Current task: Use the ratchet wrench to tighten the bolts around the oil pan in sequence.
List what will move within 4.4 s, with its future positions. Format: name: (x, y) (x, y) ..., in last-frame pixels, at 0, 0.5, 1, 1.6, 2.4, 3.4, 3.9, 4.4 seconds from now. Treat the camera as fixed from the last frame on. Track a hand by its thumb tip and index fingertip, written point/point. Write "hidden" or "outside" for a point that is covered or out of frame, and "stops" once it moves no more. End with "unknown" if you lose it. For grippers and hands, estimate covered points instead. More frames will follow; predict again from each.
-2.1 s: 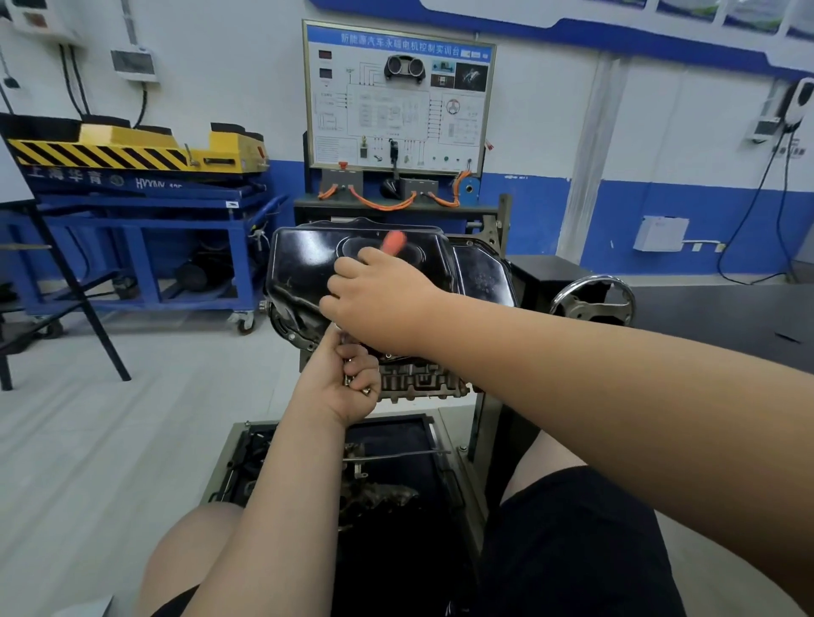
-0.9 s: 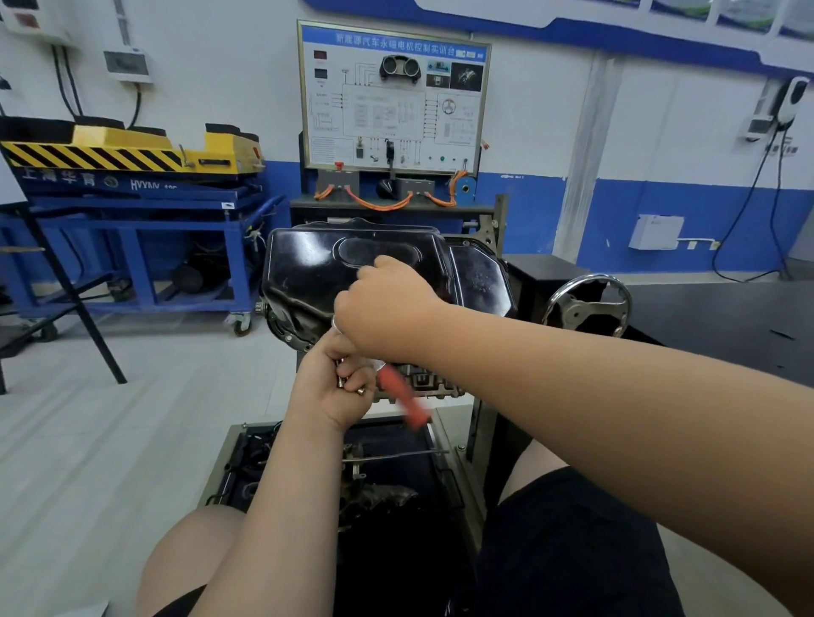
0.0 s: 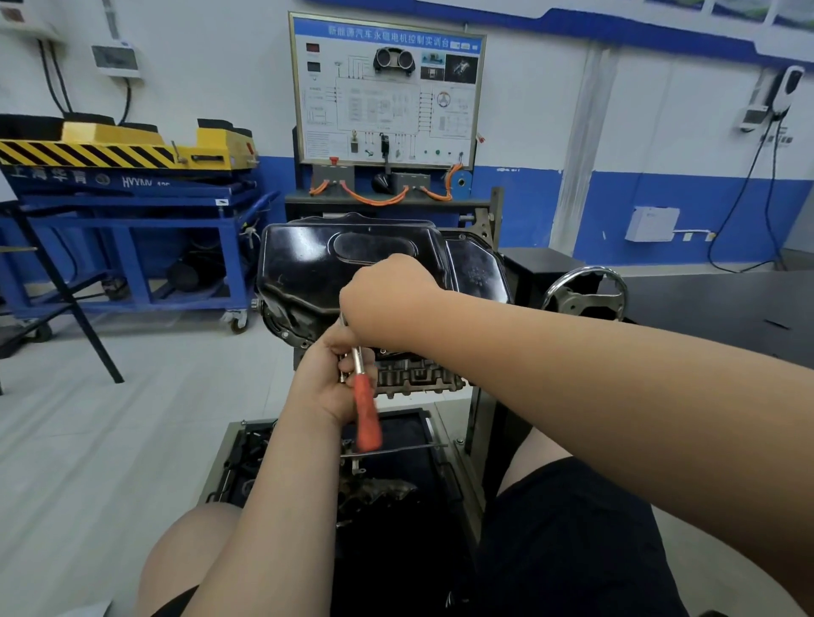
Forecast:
red-handled ratchet wrench: (361, 382) (386, 350) (365, 312) (357, 267) (386, 314) (347, 275) (345, 262) (388, 266)
handful of small bolts: (343, 377) (340, 377) (341, 376) (345, 379) (343, 385) (321, 408) (340, 412) (327, 408)
left hand: (356, 328)/(343, 330) (345, 318)/(336, 334) (346, 320)/(337, 339) (348, 318)/(340, 338) (346, 325)/(328, 348) (317, 362)/(326, 367) (338, 370)/(340, 383) (331, 380)/(326, 384)
right hand: (334, 318)/(375, 314) (331, 308)/(358, 310) (330, 310)/(343, 309) (338, 306)/(334, 303) (338, 318)/(349, 314) (335, 315)/(342, 308) (318, 320)/(327, 317) (339, 304)/(352, 303)

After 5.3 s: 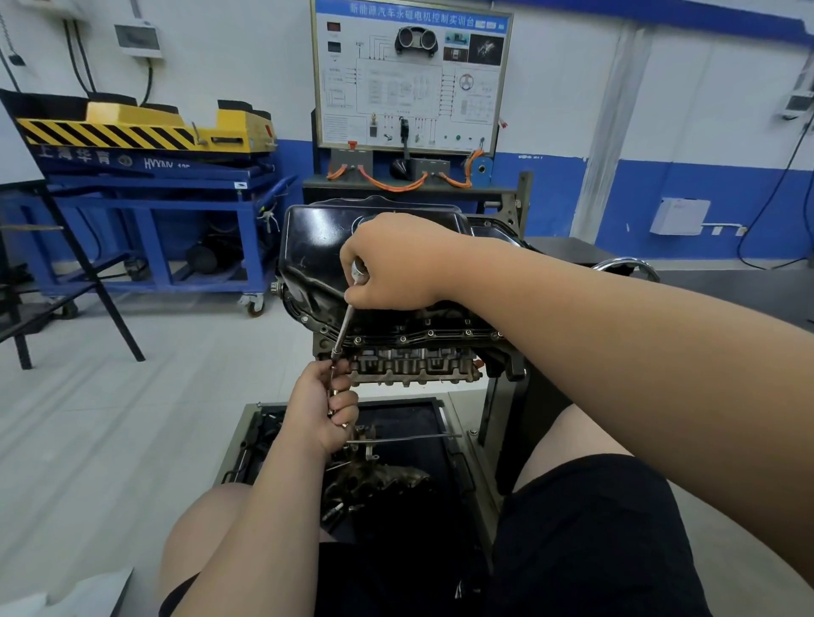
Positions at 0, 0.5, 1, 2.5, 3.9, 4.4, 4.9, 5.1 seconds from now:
red-handled ratchet wrench: (362, 271) (358, 268) (342, 267) (342, 259) (303, 283) (293, 288) stops
handful of small bolts: (333, 402) (332, 406) (336, 372) hidden hidden hidden hidden hidden
left hand: (335, 365)/(347, 365) (323, 353)/(333, 368) (326, 314)/(329, 333) (328, 340)/(334, 346) (319, 327)/(324, 336) (322, 325)/(323, 333) (321, 318)/(319, 326) (307, 304)/(300, 329)
right hand: (344, 287)/(356, 288) (343, 281)/(355, 281) (326, 269)/(336, 270) (292, 263)/(306, 271) (291, 282)/(296, 271) (285, 278)/(272, 270) (291, 267)/(290, 264) (276, 271)/(293, 261)

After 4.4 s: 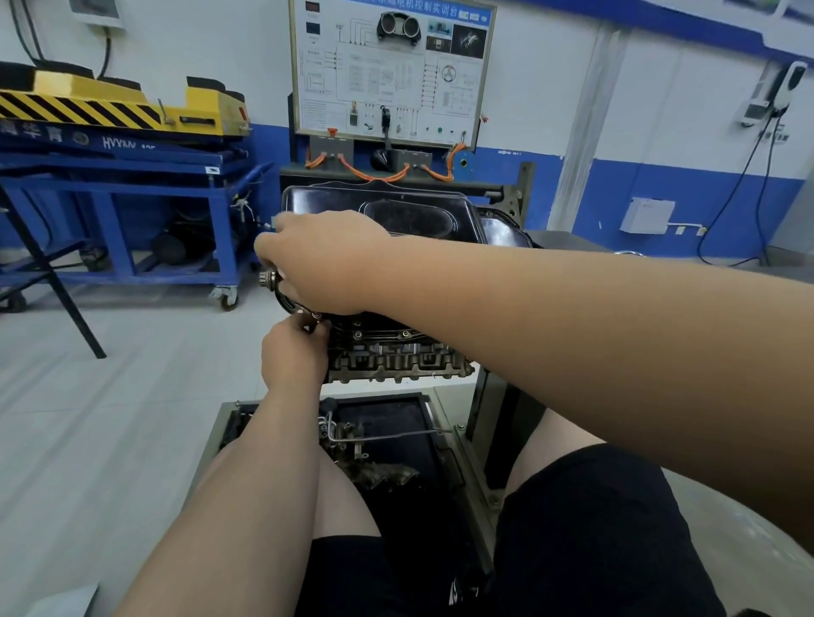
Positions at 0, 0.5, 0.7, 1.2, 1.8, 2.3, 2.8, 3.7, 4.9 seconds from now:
red-handled ratchet wrench: (293, 277) (291, 276) (293, 278) (291, 209) (336, 241) (339, 292) (302, 275) (289, 209) (330, 335)
left hand: (320, 319)/(321, 327) (320, 311)/(318, 320) (311, 295)/(304, 323) (308, 287)/(305, 301) (303, 289)/(301, 312) (295, 296)/(296, 318) (298, 297)/(295, 321) (304, 277)/(289, 309) (279, 297)/(291, 316)
right hand: (290, 266)/(273, 257) (296, 254)/(294, 250) (280, 257)/(298, 247) (298, 234)/(296, 242) (291, 254)/(304, 255) (282, 261)/(307, 257) (282, 254)/(306, 259) (283, 250)/(275, 253) (289, 268)/(335, 264)

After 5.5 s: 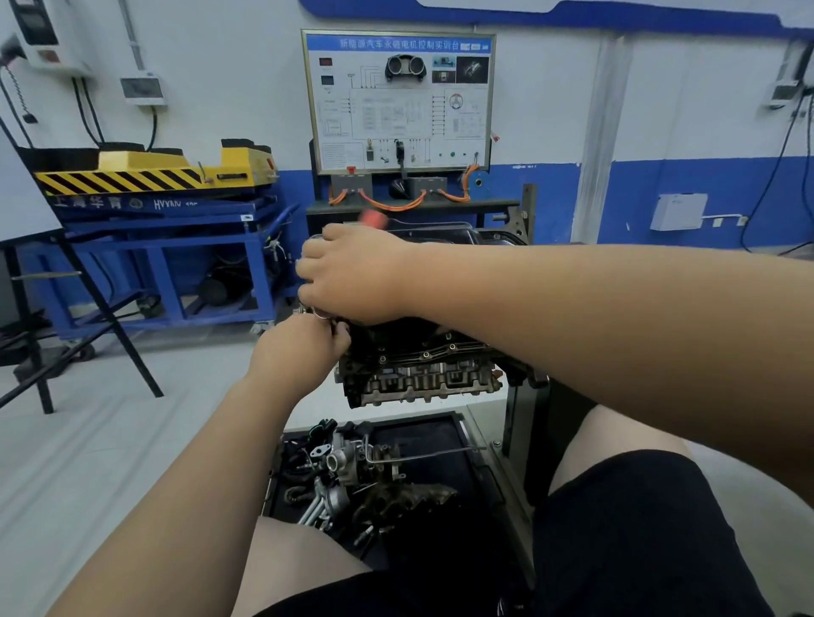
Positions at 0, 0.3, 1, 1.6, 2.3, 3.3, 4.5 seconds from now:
red-handled ratchet wrench: (348, 261) (344, 370) (351, 263) (351, 365) (321, 260) (343, 302) (361, 269)
left hand: (332, 319)/(314, 345) (315, 328)/(320, 346) (337, 317)/(317, 345) (314, 323)/(319, 345) (346, 317)/(325, 336) stops
right hand: (323, 297)/(319, 293) (314, 312)/(349, 295) (333, 296)/(330, 295) (319, 307)/(353, 299) (333, 291)/(321, 295) (333, 299)/(346, 294) (330, 296)/(324, 295)

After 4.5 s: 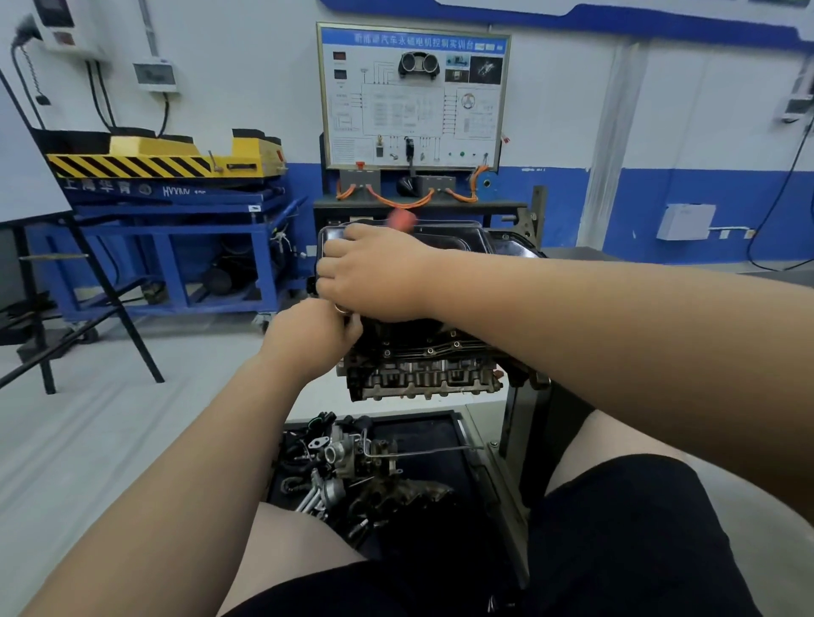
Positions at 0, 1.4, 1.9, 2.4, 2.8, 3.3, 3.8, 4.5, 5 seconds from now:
red-handled ratchet wrench: (371, 262) (353, 296) (354, 294) (382, 269) (390, 336) (379, 339) (382, 345) (373, 349) (365, 264)
left hand: (348, 310)/(332, 332) (352, 306)/(338, 329) (351, 309)/(339, 328) (349, 308)/(336, 326) (336, 318)/(339, 331) (331, 322)/(331, 335) (331, 317)/(336, 335) (341, 315)/(337, 337) (333, 309)/(322, 330)
right hand: (341, 287)/(334, 285) (348, 289)/(351, 279) (346, 290)/(347, 277) (339, 284)/(337, 276) (337, 299)/(362, 296) (327, 293)/(359, 293) (331, 290)/(362, 295) (329, 295)/(359, 293) (330, 285)/(335, 285)

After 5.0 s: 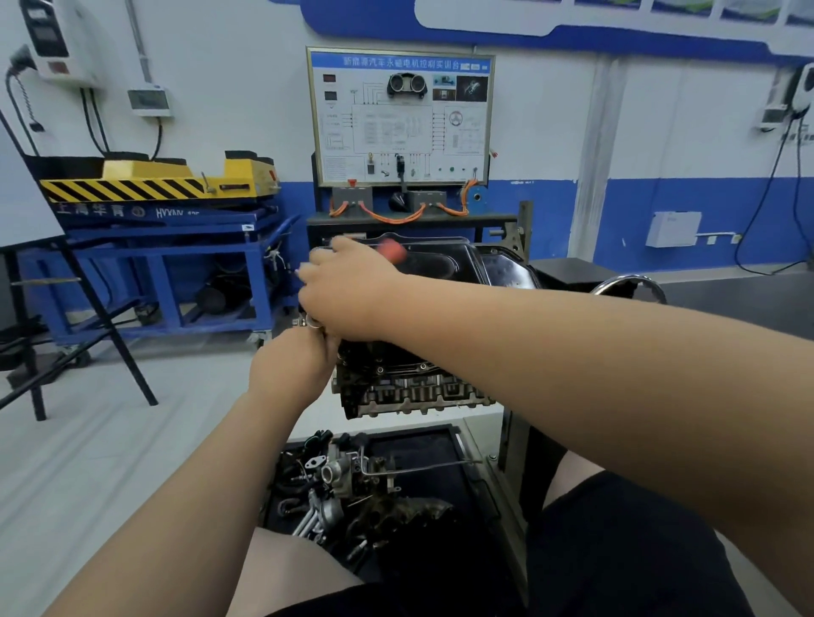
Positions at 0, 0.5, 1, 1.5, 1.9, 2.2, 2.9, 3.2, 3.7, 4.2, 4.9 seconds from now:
red-handled ratchet wrench: (355, 284) (334, 272) (343, 271) (342, 318) (341, 330) (343, 328) (423, 324) (525, 293) (615, 340) (597, 359) (594, 358)
handful of small bolts: hidden hidden hidden hidden hidden hidden (364, 435) (500, 393) (599, 407) hidden hidden
left hand: (324, 328)/(313, 350) (334, 329)/(325, 346) (332, 328)/(327, 340) (338, 326)/(324, 353) (323, 335)/(320, 360) (331, 333)/(326, 358) (354, 425)/(363, 412) (478, 347)/(513, 351) (581, 362)/(594, 364) (564, 370)/(573, 355) (567, 377)/(582, 367)
right hand: (320, 305)/(325, 305) (327, 304)/(315, 300) (326, 310)/(310, 305) (327, 315)/(331, 307) (335, 320)/(343, 317) (337, 324)/(341, 315) (360, 307)/(351, 300) (523, 278)/(522, 280) (602, 331)/(601, 331) (604, 354)/(603, 352) (599, 356)/(604, 356)

